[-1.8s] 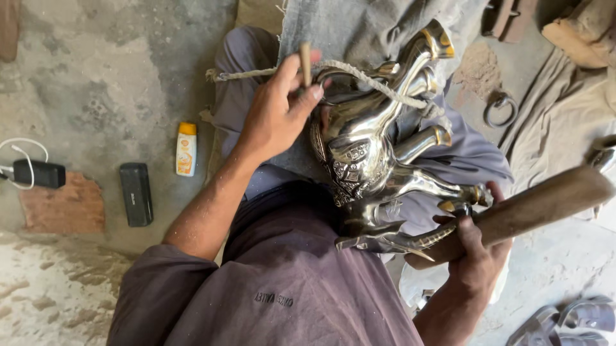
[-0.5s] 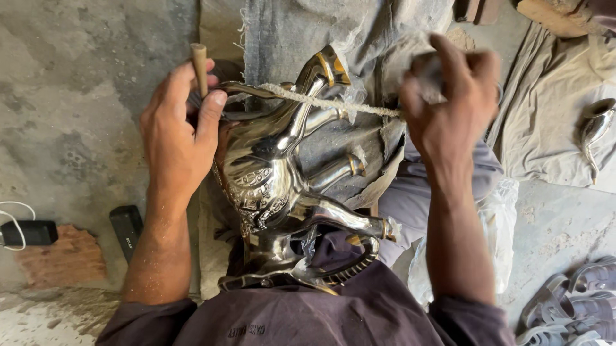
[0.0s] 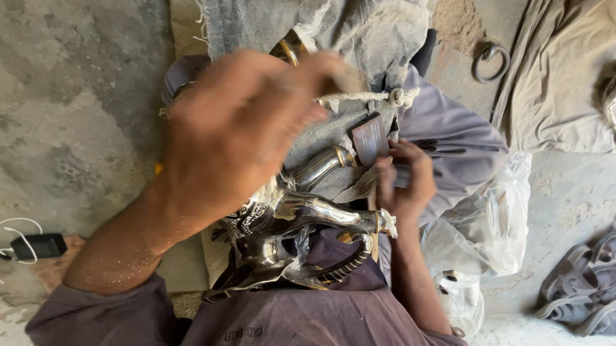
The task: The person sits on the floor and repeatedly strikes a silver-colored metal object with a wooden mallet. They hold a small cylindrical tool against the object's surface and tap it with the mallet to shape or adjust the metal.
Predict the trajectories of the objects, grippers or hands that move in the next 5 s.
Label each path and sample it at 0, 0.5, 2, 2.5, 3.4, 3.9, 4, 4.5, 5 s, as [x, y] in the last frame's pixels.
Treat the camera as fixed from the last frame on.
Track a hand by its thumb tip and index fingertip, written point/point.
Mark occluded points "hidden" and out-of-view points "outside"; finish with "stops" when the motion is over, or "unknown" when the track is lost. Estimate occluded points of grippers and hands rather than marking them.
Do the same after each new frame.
small chisel with a pointed metal tip: [342, 82] [418, 174] [386, 180] [385, 171] [397, 172] stops
small rectangular sharpening stone: [370, 140] [376, 157] hidden hidden hidden hidden hidden hidden hidden
left hand: [317, 114]/[324, 85] [382, 109]/[374, 107] [353, 127]/[357, 116] [353, 122]/[362, 105] [357, 119]/[375, 105] [358, 132]/[379, 103] [355, 129]/[374, 106] [358, 136]/[411, 98] [355, 128]/[369, 110]
right hand: [388, 153]/[398, 149] [424, 181]/[421, 167] [388, 183]/[393, 167] [386, 177]/[388, 162] [391, 165]/[398, 158] [389, 165]/[392, 161] [390, 164]/[394, 159] [393, 166]/[395, 163] [397, 167]/[398, 165]

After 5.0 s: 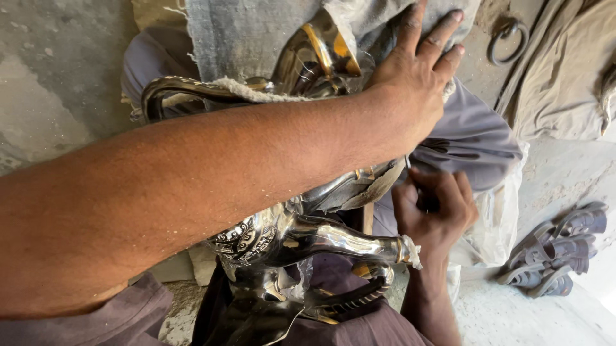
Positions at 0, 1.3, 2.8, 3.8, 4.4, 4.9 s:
small chisel with a pointed metal tip: [415, 180] [420, 175] [417, 182] [407, 191] hidden hidden
left hand: [370, 125]/[386, 102] [385, 126]/[415, 92] [374, 120]/[421, 88] [385, 141]/[417, 92] [391, 141]/[439, 80] [371, 120]/[421, 89]
right hand: [418, 175]/[418, 173] [415, 170]/[421, 169] [418, 173]/[421, 169] [400, 183]/[411, 168] [407, 172]/[411, 162] [408, 160]/[406, 152]

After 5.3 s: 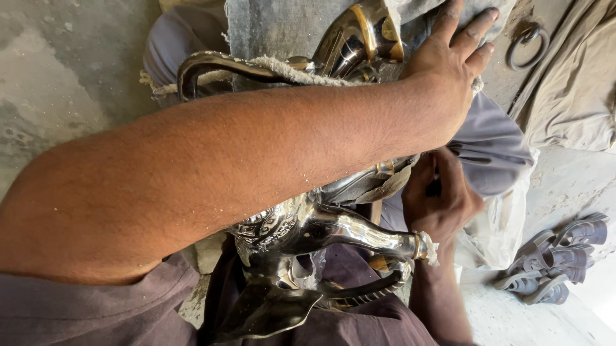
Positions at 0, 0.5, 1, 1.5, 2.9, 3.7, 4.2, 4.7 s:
small chisel with a pointed metal tip: hidden hidden hidden hidden [428, 171] [428, 189] hidden hidden
left hand: [403, 129]/[450, 88] [388, 128]/[457, 80] [411, 127]/[456, 85] [407, 133]/[456, 87] [413, 126]/[427, 91] [396, 146]/[434, 96] [396, 140]/[434, 88] [405, 132]/[427, 95]
right hand: [431, 157]/[429, 151] [432, 159]/[429, 153] [432, 156]/[432, 152] [432, 158]/[428, 157] [425, 173]/[433, 161] [418, 176]/[429, 164] [430, 167]/[435, 155] [428, 159]/[434, 151]

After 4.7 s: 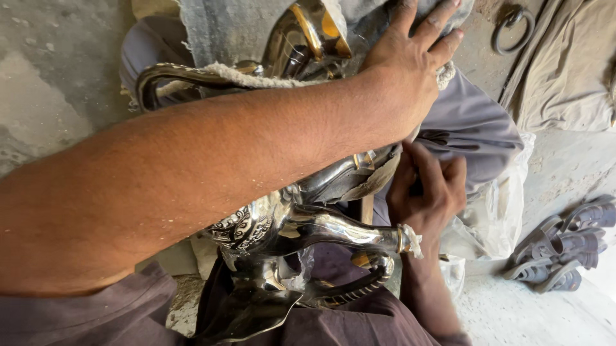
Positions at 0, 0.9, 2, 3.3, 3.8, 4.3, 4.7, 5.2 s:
wooden mallet: [367, 210] [367, 210] [367, 210] hidden hidden hidden hidden [440, 203]
small chisel with a pointed metal tip: hidden hidden hidden [429, 304] [423, 314] [283, 297] [153, 281] [245, 248]
silver metal elephant figurine: [255, 207] [255, 207] [255, 207] [255, 207] [249, 242] [304, 239] [312, 197] [312, 197]
left hand: [385, 126]/[404, 86] [383, 118]/[406, 85] [381, 116]/[421, 82] outside/[389, 323] [382, 336]/[397, 329] [365, 340]/[393, 338] [103, 297]/[121, 251] [262, 268]/[254, 224]
right hand: [408, 151]/[412, 142] [408, 151]/[415, 143] [414, 146]/[414, 143] [460, 288]/[514, 242] [400, 232]/[384, 212] [469, 242]/[432, 221] [353, 207]/[350, 190] [432, 263]/[457, 208]

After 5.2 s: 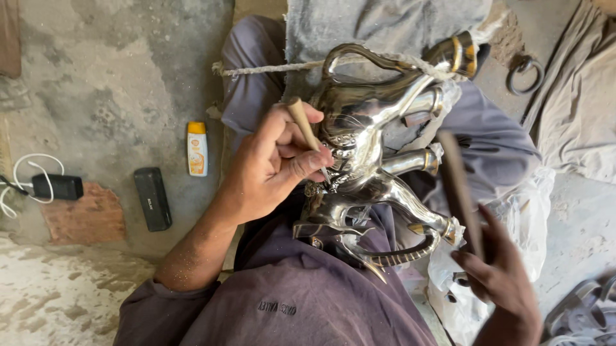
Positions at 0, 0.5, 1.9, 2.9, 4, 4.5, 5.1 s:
wooden mallet: [462, 202] [551, 191] [475, 198] [501, 198] [435, 234] [437, 225] [496, 193]
small chisel with a pointed metal tip: [308, 137] [420, 173] [408, 187] [405, 183] hidden hidden [427, 177]
left hand: [318, 155]/[318, 122] [404, 198]/[420, 162] [387, 208]/[407, 185] [394, 202]/[415, 176] [341, 206]/[351, 180] [344, 220]/[352, 184] [404, 197]/[428, 170]
right hand: [454, 256]/[478, 208] [496, 210]/[537, 195] [485, 223]/[506, 208] [503, 215]/[525, 208] [514, 230]/[523, 187] [509, 222]/[536, 181] [497, 221]/[513, 196]

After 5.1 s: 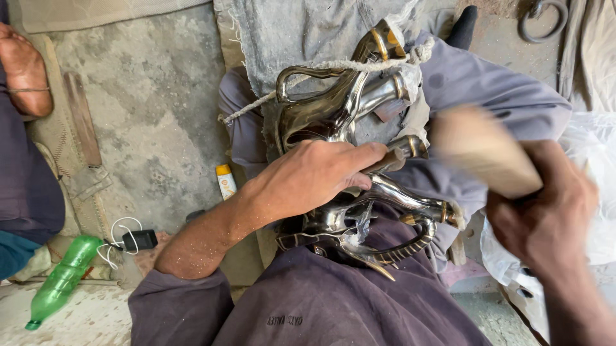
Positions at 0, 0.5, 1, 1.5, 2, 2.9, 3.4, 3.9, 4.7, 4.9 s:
wooden mallet: [491, 157] [508, 166] [524, 139] [461, 157] [380, 186] [459, 164] [477, 223] [557, 160] [451, 166] [585, 135]
small chisel with a pointed metal tip: [387, 161] [386, 160] [348, 155] [357, 172] [359, 169] [363, 163] [351, 168] [339, 173] [353, 174] [357, 174]
left hand: [370, 186]/[384, 154] [379, 183]/[393, 147] [363, 182]/[363, 148] [355, 192]/[352, 166] [329, 201]/[309, 188] [358, 190]/[366, 156] [368, 194]/[397, 200] [344, 196]/[339, 164] [345, 196]/[338, 167] [349, 186]/[352, 165]
right hand: [500, 187]/[507, 155] [505, 170]/[525, 162] [523, 164]/[539, 137] [504, 169]/[521, 139] [442, 176]/[437, 133] [510, 186]/[511, 147] [492, 209]/[508, 202] [507, 189]/[537, 165] [522, 181]/[513, 144] [534, 177]/[537, 152]

